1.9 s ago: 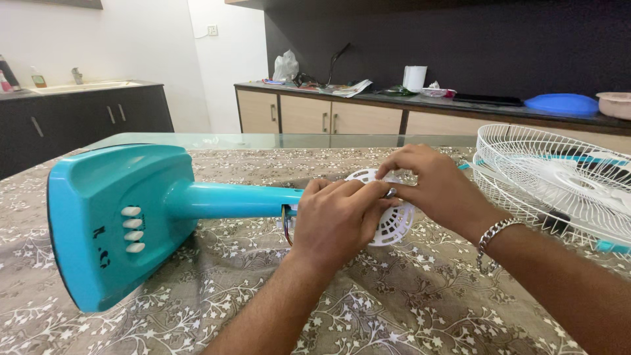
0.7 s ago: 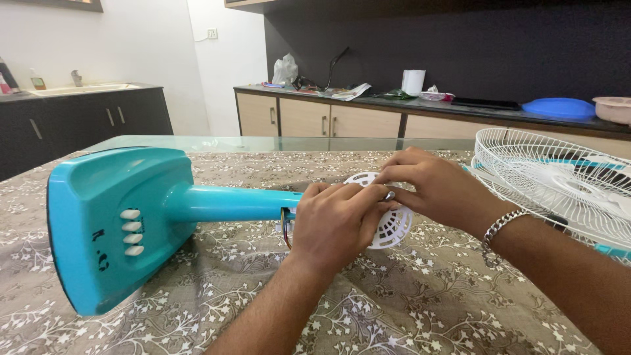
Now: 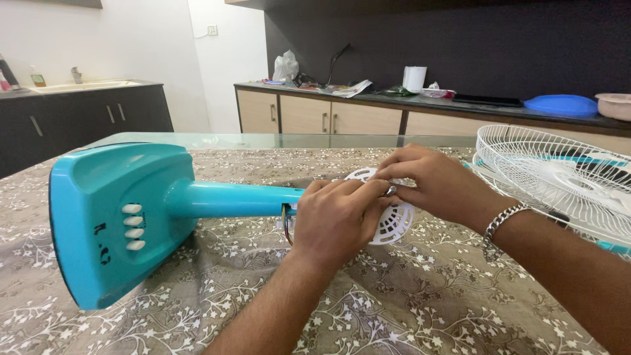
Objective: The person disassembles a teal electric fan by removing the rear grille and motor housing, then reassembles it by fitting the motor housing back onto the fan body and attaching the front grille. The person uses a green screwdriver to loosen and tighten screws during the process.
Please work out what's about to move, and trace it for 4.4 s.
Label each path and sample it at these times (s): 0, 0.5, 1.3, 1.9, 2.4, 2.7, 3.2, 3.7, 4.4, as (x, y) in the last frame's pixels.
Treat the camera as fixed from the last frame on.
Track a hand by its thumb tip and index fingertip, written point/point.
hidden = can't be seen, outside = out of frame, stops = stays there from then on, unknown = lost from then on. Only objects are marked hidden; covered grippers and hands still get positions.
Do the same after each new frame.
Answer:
right hand: (386, 194)/(379, 181) (386, 191)/(379, 181) (389, 190)/(378, 174) (387, 191)/(376, 179) (382, 193)/(377, 178) (380, 195)/(381, 171) (393, 188)/(389, 179) (395, 189)/(392, 180) (387, 186)/(382, 178)

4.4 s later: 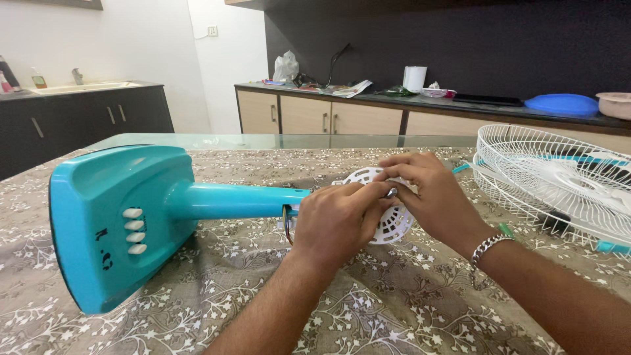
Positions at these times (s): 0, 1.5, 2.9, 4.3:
right hand: (388, 187)/(383, 178) (381, 196)/(378, 181) (383, 199)/(384, 183) (385, 203)/(382, 185)

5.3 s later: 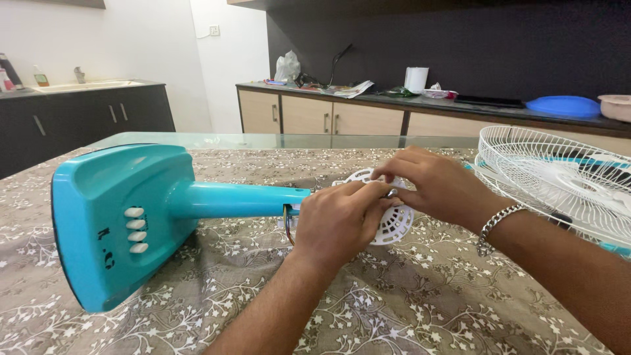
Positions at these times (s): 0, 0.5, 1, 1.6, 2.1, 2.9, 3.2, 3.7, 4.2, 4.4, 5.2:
right hand: (384, 195)/(380, 179) (385, 197)/(375, 182) (402, 195)/(393, 165) (379, 254)/(387, 176) (378, 255)/(393, 185) (382, 248)/(393, 186) (383, 246)/(389, 181) (457, 188)/(458, 191) (469, 245)/(468, 245) (468, 240)/(465, 241) (413, 201)/(406, 195)

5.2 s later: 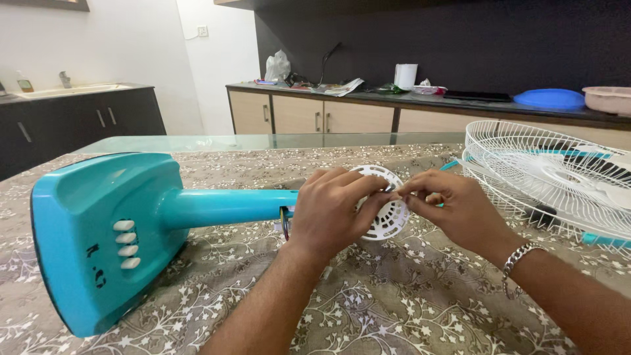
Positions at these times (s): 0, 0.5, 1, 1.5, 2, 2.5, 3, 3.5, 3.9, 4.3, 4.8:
right hand: (407, 202)/(400, 195) (418, 237)/(427, 242) (439, 287)/(439, 279) (429, 281)/(420, 276) (437, 251)/(431, 254) (415, 199)/(408, 192) (406, 207)/(400, 191) (420, 201)/(417, 192) (409, 208)/(408, 198) (398, 209)/(399, 198) (396, 213)/(395, 199)

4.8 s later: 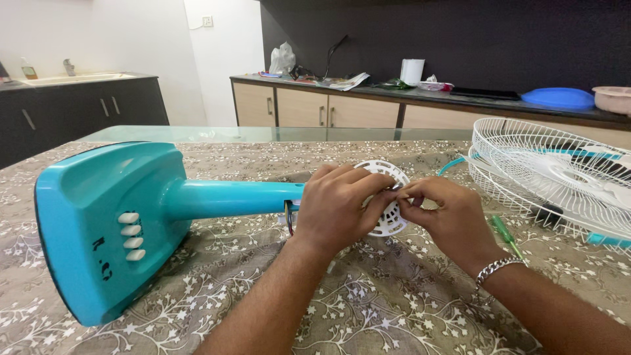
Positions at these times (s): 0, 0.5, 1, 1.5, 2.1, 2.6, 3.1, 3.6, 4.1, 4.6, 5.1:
right hand: (401, 207)/(400, 194) (399, 208)/(401, 200) (436, 182)/(442, 178) (447, 242)/(461, 239) (476, 230)/(487, 230) (468, 231)/(481, 237) (430, 205)/(423, 199) (391, 225)/(393, 216) (387, 237)/(390, 222) (389, 232)/(395, 220) (387, 229)/(390, 215)

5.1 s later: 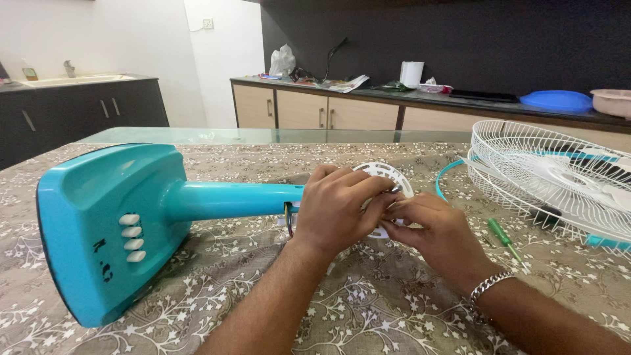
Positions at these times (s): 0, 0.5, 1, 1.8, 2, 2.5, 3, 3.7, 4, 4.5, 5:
green screwdriver: (505, 240) (505, 240) (505, 240) (505, 240) (505, 240) (495, 218) (427, 205) (419, 211) (418, 210) (408, 202) (399, 204)
right hand: (387, 230)/(389, 216) (388, 225)/(390, 214) (385, 235)/(393, 222) (432, 196)/(441, 194) (473, 206)/(493, 211) (483, 226)/(490, 214) (441, 207)/(441, 191) (427, 218)/(430, 201) (427, 217)/(429, 200) (417, 215)/(420, 189) (410, 217)/(406, 191)

